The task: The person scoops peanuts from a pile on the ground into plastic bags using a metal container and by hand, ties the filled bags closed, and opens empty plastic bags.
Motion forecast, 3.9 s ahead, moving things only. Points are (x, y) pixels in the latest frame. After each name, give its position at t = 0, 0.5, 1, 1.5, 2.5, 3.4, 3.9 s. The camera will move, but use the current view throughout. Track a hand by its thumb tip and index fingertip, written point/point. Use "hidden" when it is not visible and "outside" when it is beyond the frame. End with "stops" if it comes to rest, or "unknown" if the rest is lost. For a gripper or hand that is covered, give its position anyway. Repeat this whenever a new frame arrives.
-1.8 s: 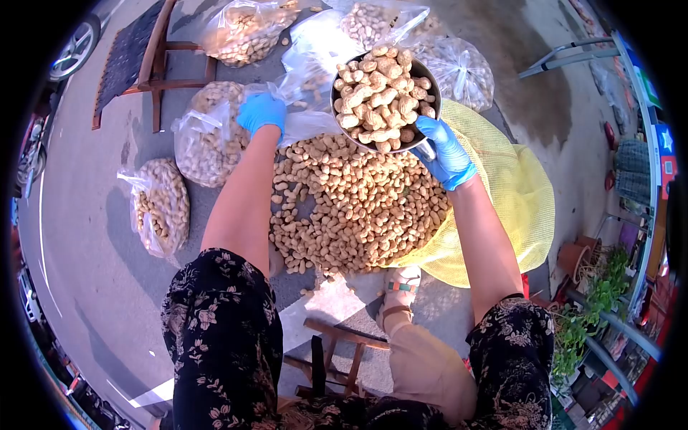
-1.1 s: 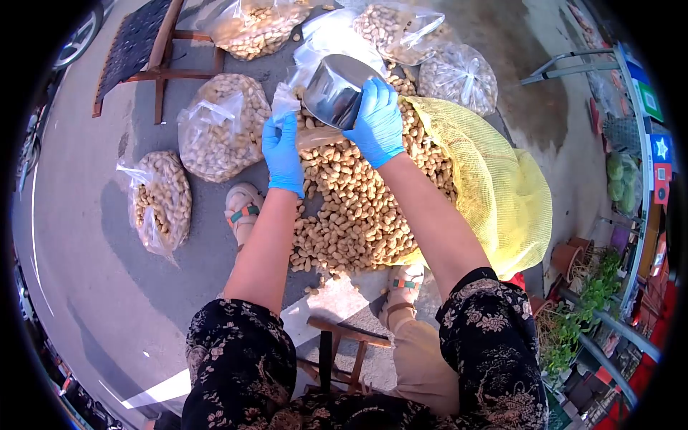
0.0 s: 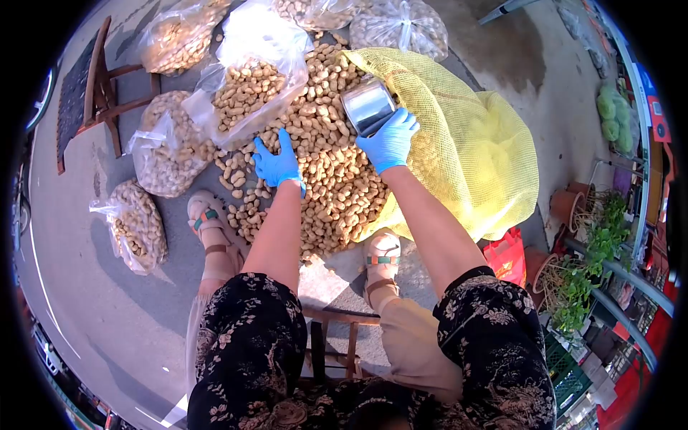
steel cup with handle: (369, 105) (367, 133) (370, 142) (350, 124) (235, 85) (325, 56) (303, 119)
clear plastic bag of peanuts: (247, 95) (247, 95) (247, 95) (250, 92) (207, 134) (237, 112) (237, 112)
left hand: (284, 131)/(254, 142) (324, 132)/(308, 132) (378, 160)/(368, 128) (214, 96)/(188, 105) (182, 160)/(158, 134) (297, 146)/(251, 161) (284, 138)/(286, 138)
right hand: (363, 136)/(398, 114) (355, 163)/(391, 142) (384, 162)/(384, 158) (374, 135)/(366, 125) (253, 117)/(263, 65) (339, 73)/(349, 44) (322, 136)/(328, 102)

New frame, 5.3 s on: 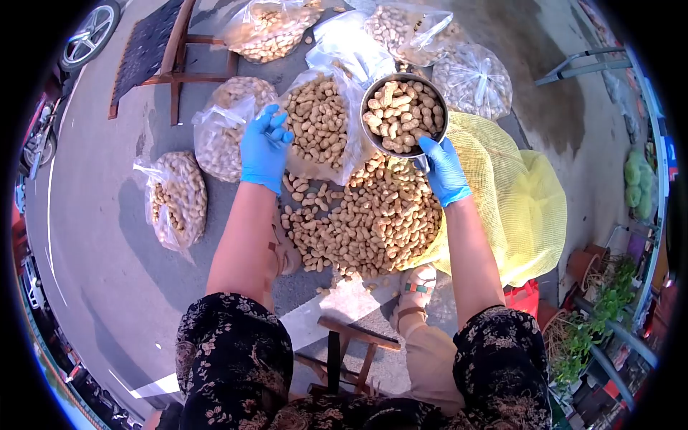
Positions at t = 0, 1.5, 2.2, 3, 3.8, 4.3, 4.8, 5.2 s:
steel cup with handle: (404, 115) (419, 128) (412, 128) (451, 177) (427, 172) (400, 104) (331, 62) (433, 109)
clear plastic bag of peanuts: (317, 121) (314, 118) (321, 107) (326, 108) (326, 108) (317, 106) (316, 110) (326, 103)
left hand: (267, 112)/(272, 102) (227, 78)/(246, 57) (257, 114)/(261, 98) (375, 267)/(344, 234) (449, 197)/(452, 162) (288, 101)/(259, 92) (260, 103)/(265, 88) (269, 154)/(254, 153)
right hand: (422, 137)/(419, 120) (393, 91)/(393, 90) (427, 143)/(437, 152) (460, 204)/(478, 198) (434, 205)/(428, 214) (420, 145)/(425, 152) (355, 99)/(368, 97) (440, 140)/(447, 151)

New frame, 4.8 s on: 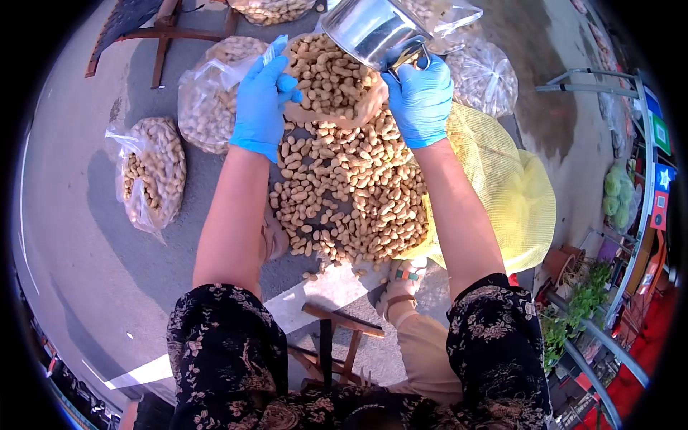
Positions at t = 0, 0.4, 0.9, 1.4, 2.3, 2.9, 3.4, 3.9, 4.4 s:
steel cup with handle: (373, 30) (456, 99) (415, 127) (444, 145) (446, 48) (463, 110) stops
clear plastic bag of peanuts: (328, 81) (338, 74) (338, 74) (338, 74) (341, 74) (339, 78) (348, 90) (342, 89) (275, 197)
left hand: (281, 59)/(287, 44) (278, 121)/(255, 120) (380, 147)/(347, 131) (452, 158)/(467, 141) (313, 58)/(324, 58) (386, 127)/(383, 125) (328, 106)/(336, 102) (264, 73)/(284, 64) unknown
right hand: (388, 74)/(404, 75) (459, 131)/(462, 143) (415, 165)/(428, 161) (460, 170)/(449, 179) (432, 92)/(444, 100) (438, 113)/(453, 104) (431, 88)/(436, 76) (446, 93)/(441, 100) (538, 262)/(535, 230)

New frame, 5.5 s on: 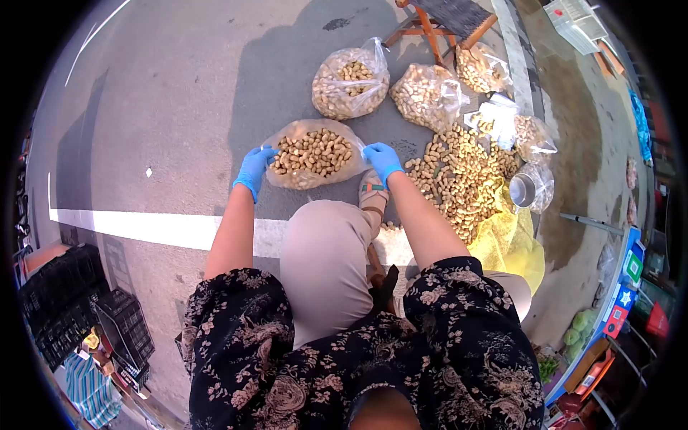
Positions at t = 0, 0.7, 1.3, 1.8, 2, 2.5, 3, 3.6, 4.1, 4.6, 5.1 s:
steel cup with handle: (525, 189) (525, 189) (525, 189) (525, 189) (525, 189) (522, 190) (509, 169) (491, 175) (472, 174) (414, 138) (311, 134)
clear plastic bag of peanuts: (313, 154) (313, 152) (313, 152) (313, 152) (313, 152) (313, 152) (313, 152) (313, 152) (313, 152) (313, 152) (308, 170)
left hand: (272, 148)/(273, 147) (358, 129)/(362, 111) (402, 212)/(395, 222) (412, 197)/(397, 201) (439, 182)/(419, 176) (445, 160)/(437, 146) (452, 167)/(439, 158) (487, 182)/(478, 166) (478, 185)/(492, 183) (333, 164)/(325, 142) (264, 141)/(265, 133)
right hand: (366, 150)/(364, 151) (493, 201)/(486, 198) (490, 222)/(477, 227) (449, 225)/(426, 231) (471, 208)/(453, 202) (523, 201)/(530, 208) (508, 182)/(508, 190) (497, 191)/(492, 199) (483, 191)/(474, 201) (429, 160)/(424, 174) (344, 146)/(345, 143)

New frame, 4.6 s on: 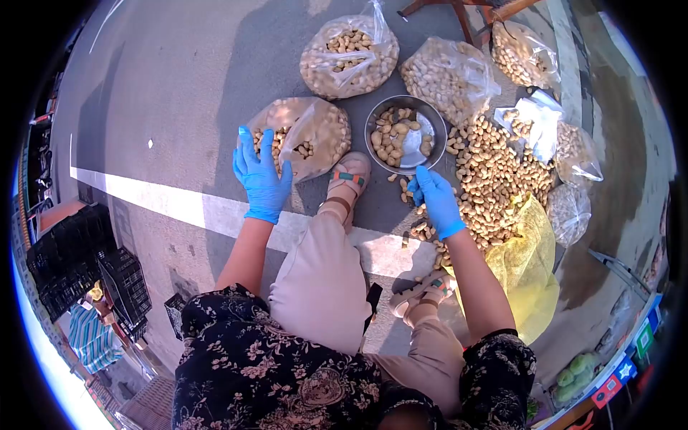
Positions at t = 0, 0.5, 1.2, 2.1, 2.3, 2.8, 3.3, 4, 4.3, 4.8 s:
steel cup with handle: (405, 133) (268, 122) (383, 92) (540, 213) (549, 248) (541, 253) stops
clear plastic bag of peanuts: (299, 138) (286, 159) (292, 143) (304, 130) stops
bundle of empty white plastic bags: (534, 123) (534, 123) (534, 123) (534, 123) (534, 123) (534, 123) (534, 123) (532, 133) (519, 175) (523, 279)
left hand: (287, 162)/(272, 136) (219, 130)/(225, 119) (223, 135)/(230, 128) (527, 164)/(537, 163) (546, 154)/(555, 145) (589, 137)/(593, 124) (547, 134)/(542, 120) (520, 154)/(521, 146) (494, 213)/(493, 213) (497, 350)/(507, 335)
right hand: (420, 168)/(412, 186) (301, 140)/(302, 136) (403, 109)/(404, 131) (534, 231)/(527, 237) (539, 259)/(533, 263) (557, 277)/(556, 279) (526, 214)/(530, 212) (503, 199)/(518, 197) (507, 219)/(513, 213) (552, 284)/(534, 270)

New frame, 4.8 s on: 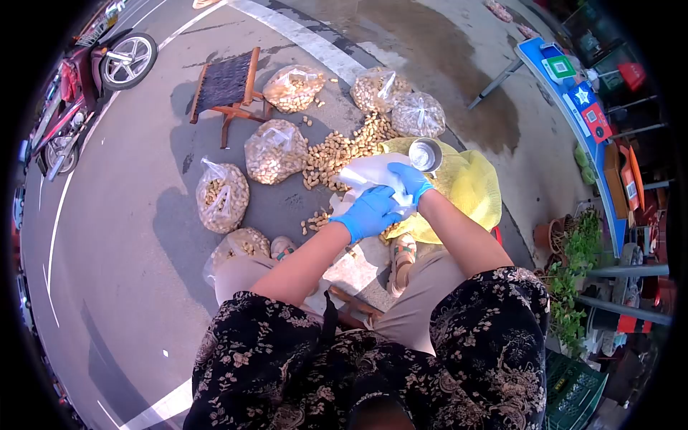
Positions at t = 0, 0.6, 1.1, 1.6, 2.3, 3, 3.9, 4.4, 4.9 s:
bundle of empty white plastic bags: (374, 181) (361, 160) (310, 135) (248, 155) (297, 138) (260, 134) (230, 185) stops
empty clear plastic bag: hidden hidden (375, 111) (402, 103) (357, 155) (384, 144) (334, 190) (313, 193) (266, 137)
left hand: (397, 218)/(395, 207) (339, 183)/(345, 175) (310, 160)/(317, 147) (248, 157)/(253, 151) (345, 168)/(342, 157) (223, 149)/(221, 140) (331, 180)/(321, 130) (293, 151)/(289, 149) (232, 144)/(234, 143)
right hand: (389, 159)/(381, 169) (336, 218)/(327, 202) (387, 126)/(400, 124) (446, 125)/(439, 125) (345, 160)/(344, 162) (418, 122)/(409, 118) (343, 182)/(335, 180) (348, 167)/(352, 168) (309, 141)/(304, 132)

